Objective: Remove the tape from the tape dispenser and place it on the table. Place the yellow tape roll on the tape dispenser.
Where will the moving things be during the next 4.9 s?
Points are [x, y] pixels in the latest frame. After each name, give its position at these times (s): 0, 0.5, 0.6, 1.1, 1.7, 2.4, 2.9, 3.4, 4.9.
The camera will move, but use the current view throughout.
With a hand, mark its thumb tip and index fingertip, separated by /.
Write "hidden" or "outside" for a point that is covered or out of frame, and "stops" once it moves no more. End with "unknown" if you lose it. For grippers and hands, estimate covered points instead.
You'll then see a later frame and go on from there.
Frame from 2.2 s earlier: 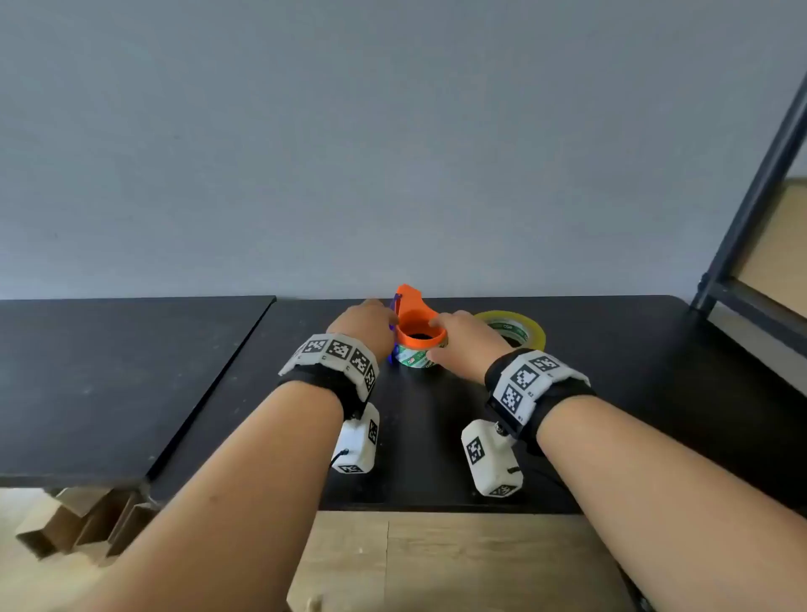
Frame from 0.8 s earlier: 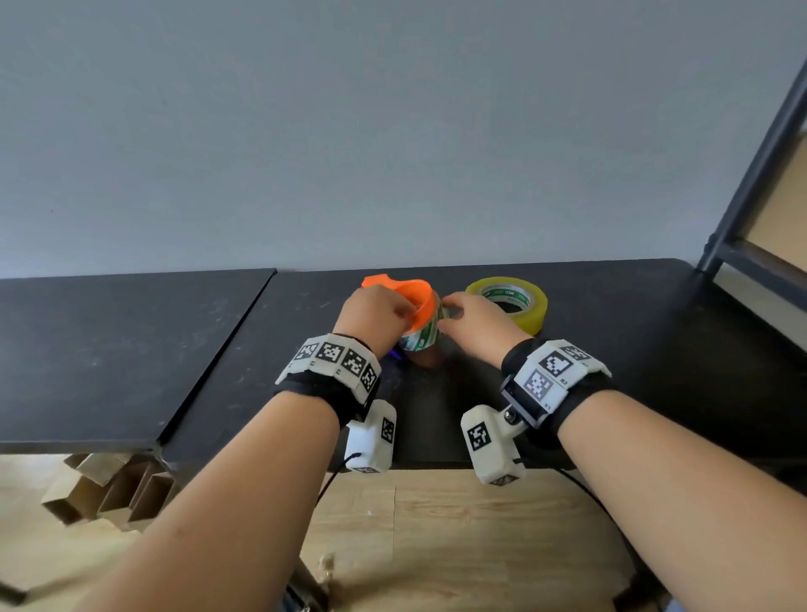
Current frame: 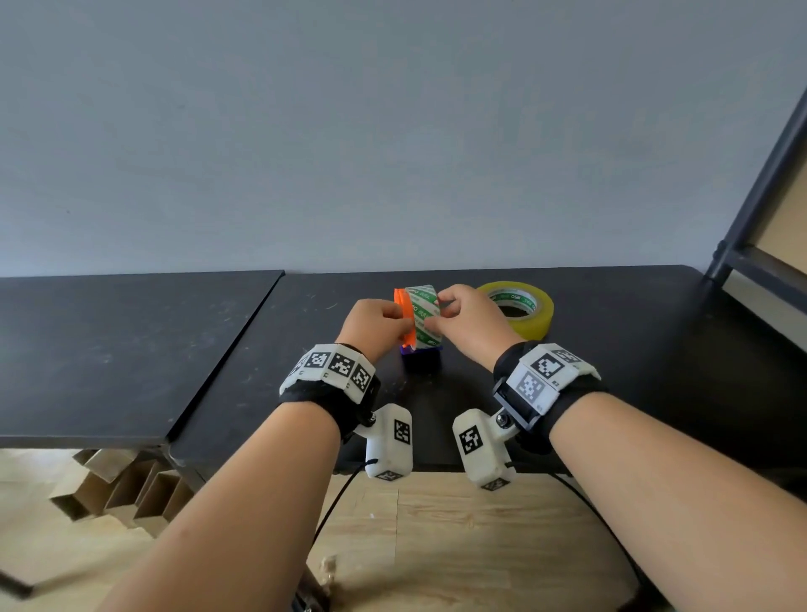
orange and blue tape dispenser: [406, 318] [399, 305] [391, 292] [392, 298] [391, 304] stops
green and white tape roll: [425, 315] [440, 301] [444, 298] [452, 291] [592, 288] [618, 340] [643, 325] stops
left hand: [410, 326]/[416, 329] [386, 300]/[386, 305] [377, 297]/[376, 301] [391, 325]/[401, 303] [501, 296]/[507, 292] [481, 299]/[485, 293] [455, 309]/[461, 304] [461, 306]/[463, 304] [504, 268]/[500, 288]
right hand: [424, 317]/[433, 298] [441, 307]/[447, 301] [447, 305]/[452, 298] [462, 305]/[460, 292] [604, 297]/[587, 287] [593, 295]/[579, 288] [510, 333]/[501, 307] [518, 332]/[497, 313] [525, 315]/[512, 310]

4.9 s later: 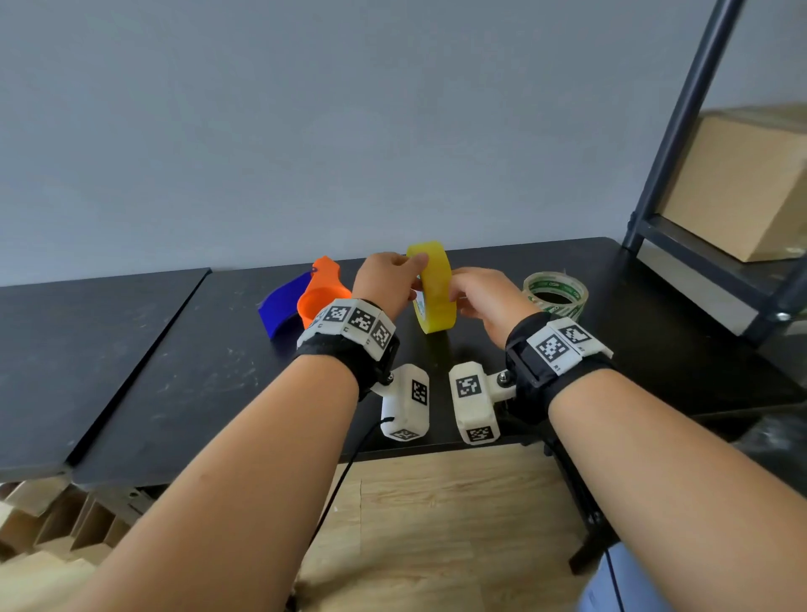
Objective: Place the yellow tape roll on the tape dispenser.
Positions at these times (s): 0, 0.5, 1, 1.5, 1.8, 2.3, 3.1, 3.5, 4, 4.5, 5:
left hand: [424, 250]/[423, 270] [431, 271]/[415, 252] [424, 256]/[411, 254] [429, 271]/[412, 262] [427, 267]/[411, 261] [425, 267]/[410, 262] [427, 283]/[411, 262] [433, 277]/[419, 259] [428, 265]/[411, 256] [429, 276]/[412, 257] [427, 264]/[407, 256]
right hand: [448, 296]/[436, 292] [444, 288]/[429, 280] [441, 285]/[429, 277] [444, 281]/[439, 284] [446, 294]/[437, 296] [443, 287]/[442, 287] [448, 293]/[437, 296] [446, 293]/[429, 286] [449, 293]/[437, 293] [440, 285]/[431, 284] [439, 287]/[429, 287]

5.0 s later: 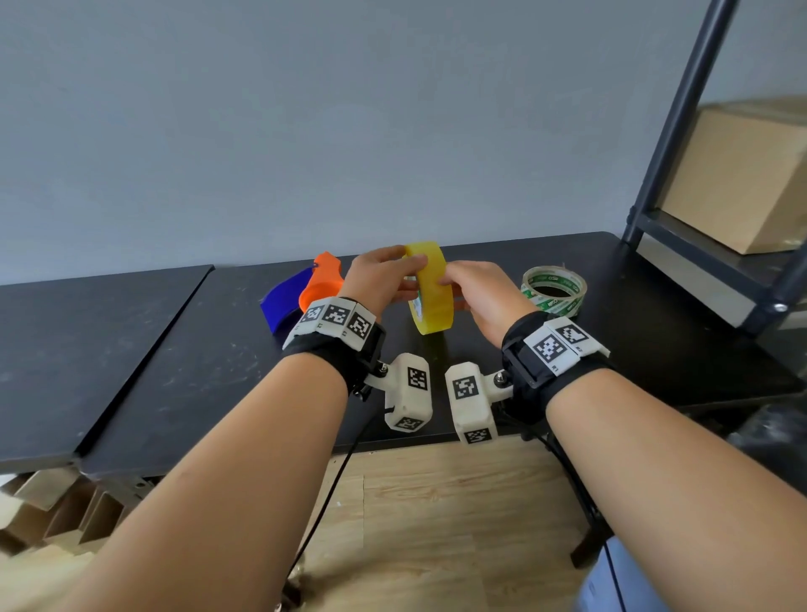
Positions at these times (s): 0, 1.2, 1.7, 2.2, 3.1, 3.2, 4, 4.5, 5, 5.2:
left hand: [427, 258]/[407, 250] [426, 261]/[409, 252] [428, 261]/[419, 257] [427, 261]/[411, 256] [433, 261]/[414, 254] [430, 259]/[413, 254] [422, 246]/[429, 250] [409, 237]/[414, 233] [366, 238]/[378, 230] [332, 287]/[340, 289]
right hand: [438, 280]/[429, 280] [433, 276]/[426, 275] [437, 274]/[428, 275] [446, 285]/[438, 283] [449, 288]/[441, 282] [454, 300]/[435, 283] [440, 295]/[425, 281] [425, 280]/[421, 273] [438, 269]/[431, 279] [423, 264]/[424, 276]

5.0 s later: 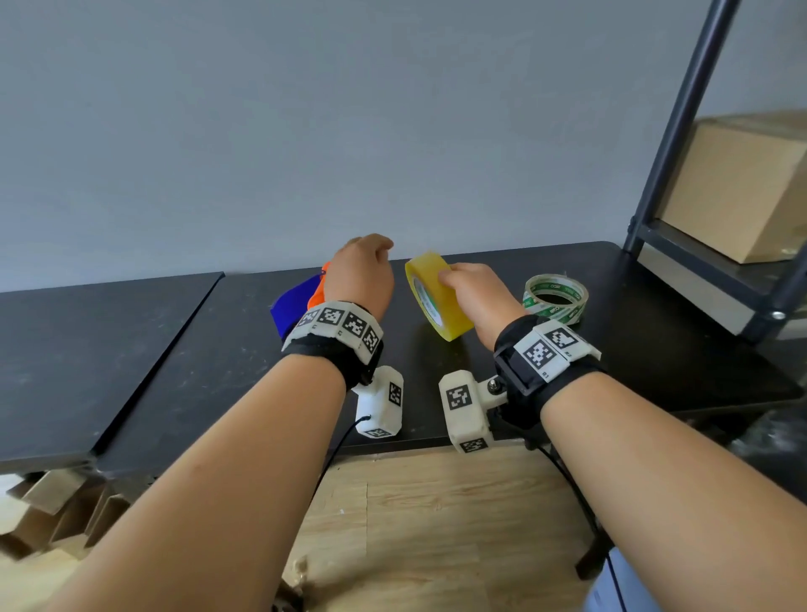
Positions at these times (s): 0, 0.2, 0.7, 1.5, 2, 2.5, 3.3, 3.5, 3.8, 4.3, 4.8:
orange and blue tape dispenser: [304, 299] [324, 297] [335, 291] [385, 305] [353, 320] [353, 320] [353, 320] [353, 320] [353, 320] [353, 320] [370, 298]
yellow tape roll: [438, 295] [425, 296] [414, 293] [437, 271] [409, 255] [365, 256] [373, 291] [381, 291] [382, 302] [383, 305] [386, 308]
left hand: [374, 246]/[385, 239] [340, 293]/[347, 295] [342, 288]/[350, 294] [360, 310]/[359, 323] [382, 251]/[369, 249] [341, 255]/[338, 273] [349, 288]/[338, 302] [359, 286]/[346, 302] [363, 298]/[347, 313] [366, 303]/[350, 321] [361, 303]/[348, 321]
right hand: [443, 276]/[436, 286] [428, 272]/[430, 283] [395, 280]/[400, 282] [422, 280]/[428, 282] [420, 229]/[427, 242] [378, 235]/[385, 250] [388, 274]/[400, 295] [397, 276]/[414, 292] [400, 280]/[414, 297] [406, 278]/[413, 298] [431, 303]/[422, 288]

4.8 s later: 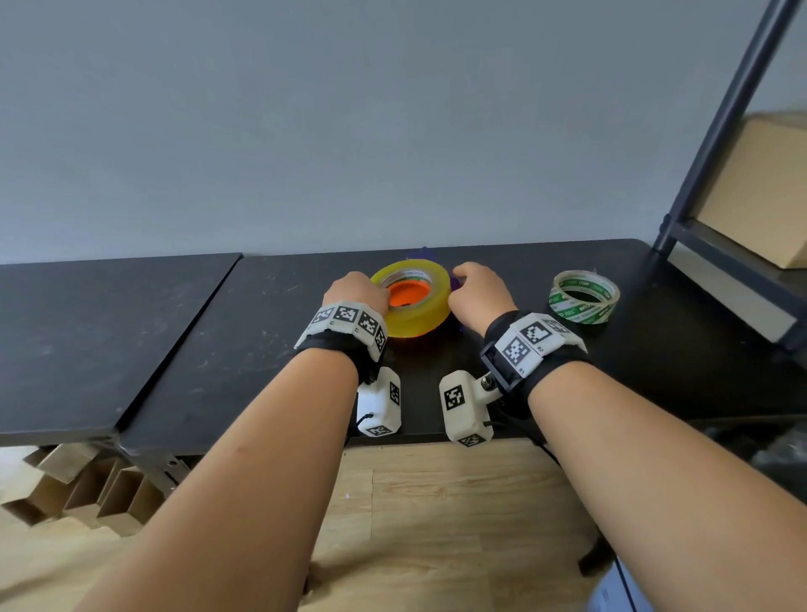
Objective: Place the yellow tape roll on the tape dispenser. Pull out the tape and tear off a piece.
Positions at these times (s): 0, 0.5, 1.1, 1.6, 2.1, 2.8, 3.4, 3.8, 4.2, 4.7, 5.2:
orange and blue tape dispenser: [419, 288] [425, 281] [426, 277] [437, 256] [461, 267] [446, 255] [439, 255] [443, 250] [440, 238] [440, 247] [434, 258]
yellow tape roll: [411, 298] [412, 309] [412, 308] [409, 278] [424, 289] [418, 282] [423, 277] [430, 274] [425, 269] [427, 277] [424, 270]
left hand: [385, 291]/[372, 309] [390, 286]/[369, 316] [388, 293]/[373, 316] [392, 273]/[369, 253] [429, 292]/[405, 275] [414, 303]/[398, 266] [428, 297]/[412, 263] [435, 292]/[415, 270] [436, 276]/[415, 272] [432, 291]/[415, 273] [421, 293]/[413, 280]
right hand: [459, 295]/[449, 279] [462, 287]/[465, 266] [458, 298]/[452, 301] [441, 298]/[445, 295] [461, 310]/[462, 311] [458, 247]/[448, 240] [457, 242]/[451, 248] [459, 244]/[455, 256] [458, 258]/[450, 264] [463, 233]/[462, 238] [447, 233]/[441, 246]

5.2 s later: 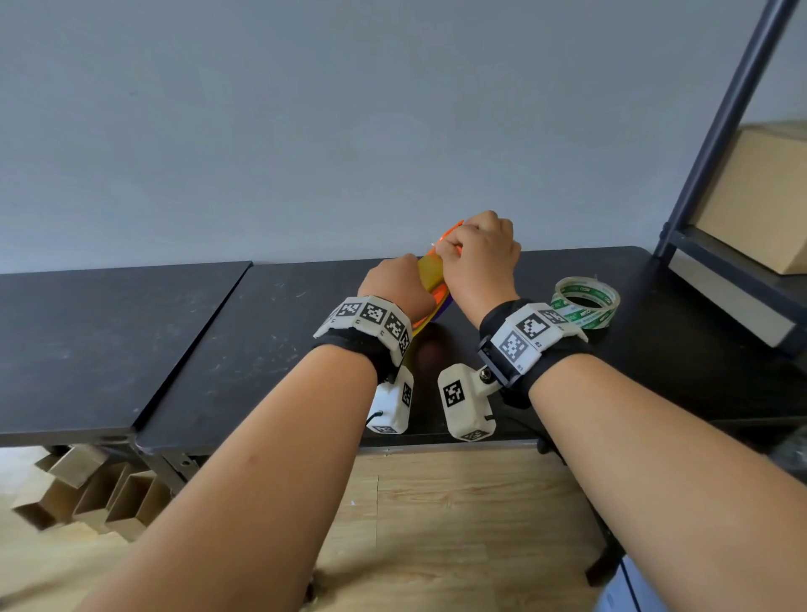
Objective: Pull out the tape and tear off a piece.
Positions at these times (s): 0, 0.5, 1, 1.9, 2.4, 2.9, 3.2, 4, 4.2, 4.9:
orange and blue tape dispenser: [439, 261] [448, 263] [453, 260] [455, 262] [458, 263] [455, 260] [459, 263] [456, 264] [455, 264] [450, 266]
yellow tape roll: [429, 276] [437, 278] [442, 281] [445, 280] [441, 280] [437, 277] [437, 278] [438, 283] [436, 286] [426, 290]
left hand: [426, 298]/[418, 286] [434, 298]/[421, 283] [437, 305]/[423, 283] [437, 307]/[424, 282] [440, 300]/[421, 278] [450, 297]/[417, 282] [452, 292]/[417, 287] [438, 287]/[421, 260] [433, 288]/[421, 260] [432, 295]/[433, 265]
right hand: [451, 241]/[445, 253] [466, 229]/[465, 255] [469, 248]/[473, 263] [474, 242]/[478, 250] [468, 240]/[482, 256] [468, 235]/[483, 243] [474, 243]/[487, 252] [487, 227]/[497, 241] [500, 221]/[502, 234] [476, 244]/[480, 253]

